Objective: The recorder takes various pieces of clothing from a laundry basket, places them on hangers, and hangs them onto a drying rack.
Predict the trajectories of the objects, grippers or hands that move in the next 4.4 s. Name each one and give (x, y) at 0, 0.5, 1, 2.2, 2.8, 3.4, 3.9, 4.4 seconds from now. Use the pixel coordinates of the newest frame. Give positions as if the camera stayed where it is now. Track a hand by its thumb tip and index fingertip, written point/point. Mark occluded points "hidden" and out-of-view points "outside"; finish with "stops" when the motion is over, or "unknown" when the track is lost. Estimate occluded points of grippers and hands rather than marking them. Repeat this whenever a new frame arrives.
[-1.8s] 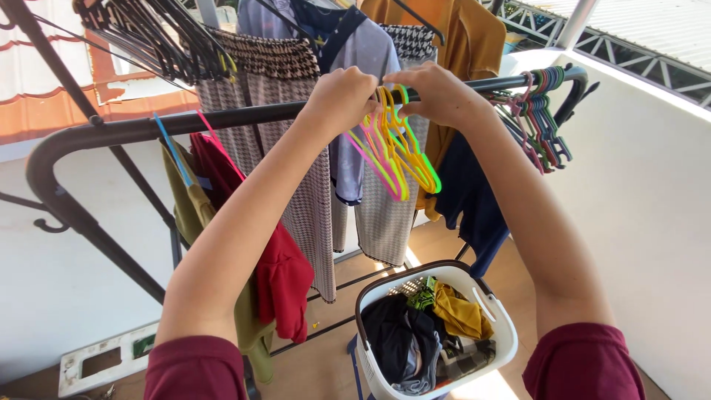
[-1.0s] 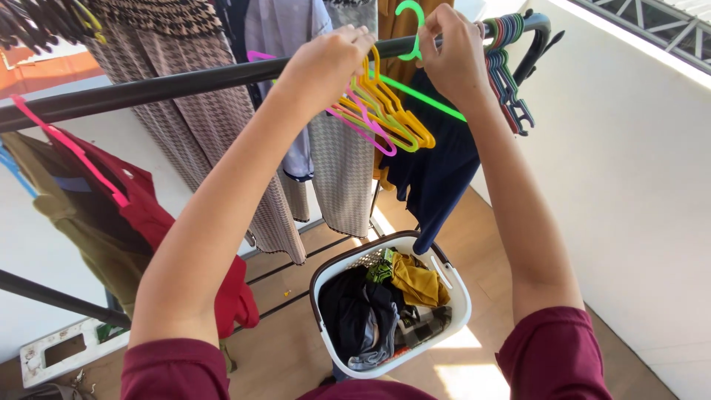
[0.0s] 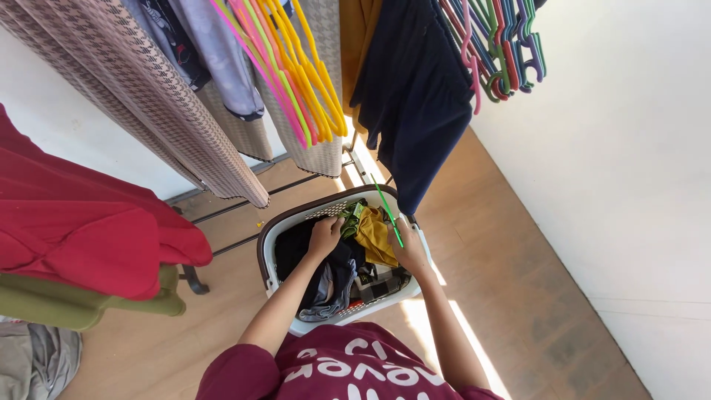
bright green plastic hanger: (389, 216) (373, 201) (425, 199) (394, 198) (420, 220) (378, 218) (390, 206) (413, 215)
green and black patterned shirt: (352, 220) (354, 221) (333, 220) (330, 236) (332, 222) (327, 219) (336, 225) (333, 234)
left hand: (343, 219)/(341, 220) (352, 221)/(351, 216) (290, 211)/(288, 212) (312, 222)/(303, 202) (383, 231)/(377, 232) (342, 230)/(345, 232) (321, 233)/(323, 231) (301, 251)/(307, 242)
right hand: (390, 229)/(392, 226) (363, 225)/(370, 218) (411, 225)/(417, 226) (377, 224)/(387, 223) (408, 229)/(411, 238) (364, 230)/(375, 229) (378, 236)/(390, 217) (419, 248)/(422, 228)

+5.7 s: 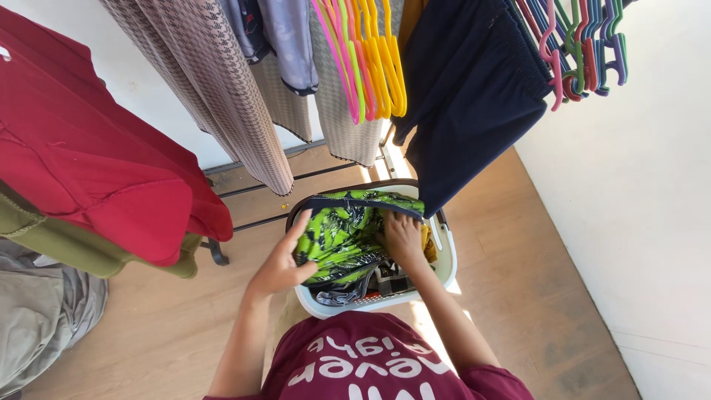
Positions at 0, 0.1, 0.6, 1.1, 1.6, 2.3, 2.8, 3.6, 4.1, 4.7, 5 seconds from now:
bright green plastic hanger: hidden hidden hidden (403, 250) (414, 234) (392, 227) stops
green and black patterned shirt: (349, 236) (350, 235) (356, 240) (361, 247) (342, 232) (344, 236) (348, 244) (349, 251) (354, 246) stops
left hand: (314, 265)/(313, 212) (290, 262)/(299, 218) (338, 244)/(340, 235) (344, 274)/(347, 239) (313, 234)/(315, 220) (331, 229)/(324, 231) (311, 216)/(304, 221) (347, 242)/(343, 227) (331, 265)/(323, 262) (335, 247)/(331, 241) (319, 241)/(314, 242)
right hand: (375, 236)/(390, 202) (385, 242)/(400, 205) (365, 247)/(364, 224) (401, 231)/(412, 226) (445, 233)/(442, 230) (367, 236)/(369, 233) (401, 225)/(405, 227) (360, 236)/(361, 228) (398, 222)/(400, 222) (346, 245)/(345, 237) (376, 213)/(374, 215)

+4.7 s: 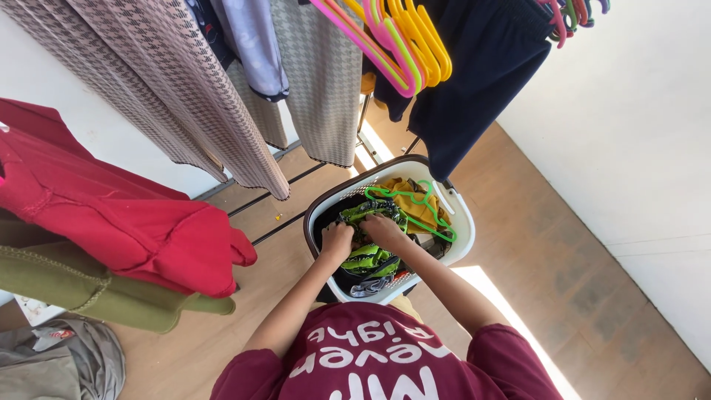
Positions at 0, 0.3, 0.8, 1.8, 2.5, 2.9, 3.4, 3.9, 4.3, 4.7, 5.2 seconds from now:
green and black patterned shirt: (369, 238) (370, 236) (365, 241) (373, 234) (382, 231) (375, 230) (363, 218) (356, 220) (359, 225) (366, 225) (364, 235)
left hand: (355, 241)/(350, 236) (340, 239)/(335, 241) (352, 219)/(346, 214) (367, 253)/(370, 221) (371, 223)/(352, 233) (356, 195)/(359, 200) (357, 194)/(353, 195) (324, 190)/(325, 193) (328, 186)/(335, 190) (350, 223)/(342, 205) (354, 199)/(357, 208)
right hand: (366, 237)/(363, 229) (389, 198)/(387, 201) (368, 206)/(363, 199) (397, 219)/(396, 215) (406, 191)/(407, 186) (396, 208)/(390, 203) (361, 224)/(364, 214) (390, 229)/(396, 225) (364, 217)/(362, 204) (394, 181)/(390, 176) (367, 205)/(361, 203)

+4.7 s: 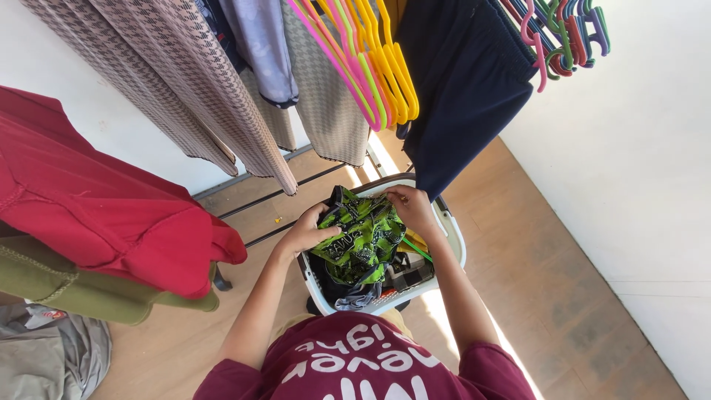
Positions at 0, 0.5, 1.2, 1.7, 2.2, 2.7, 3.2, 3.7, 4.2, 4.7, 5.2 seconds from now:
green and black patterned shirt: (358, 236) (355, 245) (370, 240) (378, 245) (335, 225) (330, 225) (342, 227) (339, 232) (343, 234) (362, 235) (367, 230)
left hand: (342, 233)/(336, 214) (348, 209)/(350, 218) (341, 267)/(337, 250) (329, 292)/(355, 265) (347, 233)/(332, 171) (354, 228)/(330, 183) (366, 271)/(355, 221) (357, 240)/(359, 228) (362, 250)/(361, 250) (354, 246)/(356, 226) (324, 234)/(328, 219)
right hand: (389, 195)/(385, 190) (360, 216)/(354, 213) (397, 263)/(398, 259) (419, 202)/(421, 198) (387, 222)/(384, 212) (348, 255)/(349, 237) (355, 240)/(353, 222) (348, 229)/(348, 218) (365, 255)/(364, 238) (408, 238)/(396, 232) (444, 217)/(445, 206)

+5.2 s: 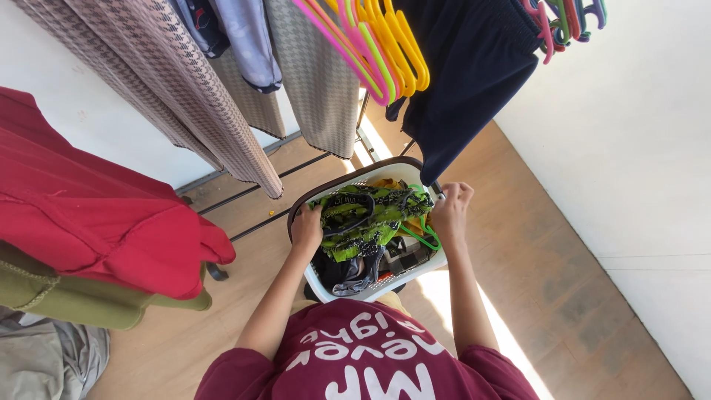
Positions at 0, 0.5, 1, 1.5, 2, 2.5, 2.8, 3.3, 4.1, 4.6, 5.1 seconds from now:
bright green plastic hanger: (420, 230) (420, 230) (420, 230) (394, 220) (411, 217) (473, 172) (449, 163) (383, 190) (443, 177) (442, 172) (468, 151)
green and black patterned shirt: (362, 218) (352, 224) (370, 224) (346, 228) (337, 214) (385, 226) (376, 229) (374, 225) (414, 214) (403, 202) (424, 193)
left hand: (319, 224)/(322, 208) (314, 224)/(313, 218) (351, 215)/(340, 198) (318, 189)/(328, 183) (343, 173)/(346, 151) (362, 156)/(358, 144) (363, 175)/(354, 169) (348, 158)/(340, 154) (330, 151)/(329, 144) (324, 159)/(330, 168) (300, 176)/(287, 164)
right hand: (438, 202)/(440, 191) (370, 221)/(382, 222) (407, 183)/(395, 177) (400, 210)/(412, 213) (413, 213)/(412, 203) (469, 182)/(463, 177) (438, 186)/(440, 172) (394, 198)/(388, 191) (457, 159)/(459, 156) (465, 156)/(469, 156) (495, 140)/(499, 142)

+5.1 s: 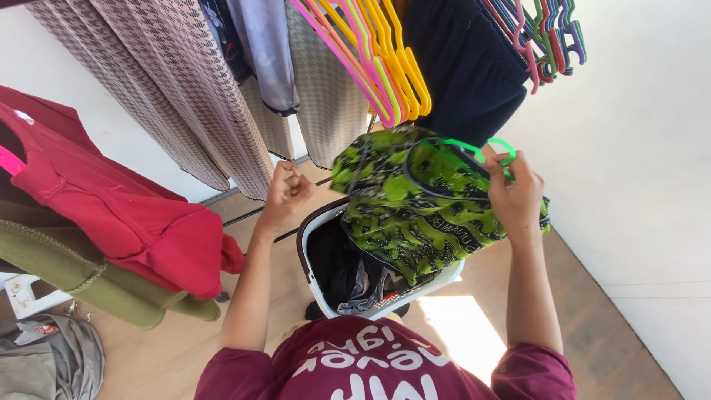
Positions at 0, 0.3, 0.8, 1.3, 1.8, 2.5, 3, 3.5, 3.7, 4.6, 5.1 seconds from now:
bright green plastic hanger: (469, 158) (457, 170) (452, 173) (426, 184) (438, 186) (432, 197) (390, 209) (394, 206) (409, 200) (353, 168) (372, 177)
green and black patterned shirt: (427, 204) (432, 209) (421, 212) (405, 215) (404, 218) (402, 222) (398, 233) (395, 233) (404, 231) (393, 213) (374, 216)
left hand: (311, 187)/(299, 175) (333, 186)/(328, 176) (331, 169)/(316, 177) (322, 175)/(322, 181) (304, 202)/(297, 188) (285, 189)/(274, 180) (348, 207)/(349, 201) (361, 222)/(358, 211) (363, 201)/(363, 190) (313, 162)/(309, 160) (327, 171)/(329, 168)
right hand: (493, 157)/(496, 159) (485, 170)/(488, 167) (478, 175)/(480, 175) (436, 188)/(441, 186) (442, 188)/(448, 185) (454, 197)/(452, 194) (412, 208)/(413, 203) (409, 206)/(411, 202) (423, 197)/(426, 195) (480, 197)/(476, 197) (441, 195)/(456, 190)

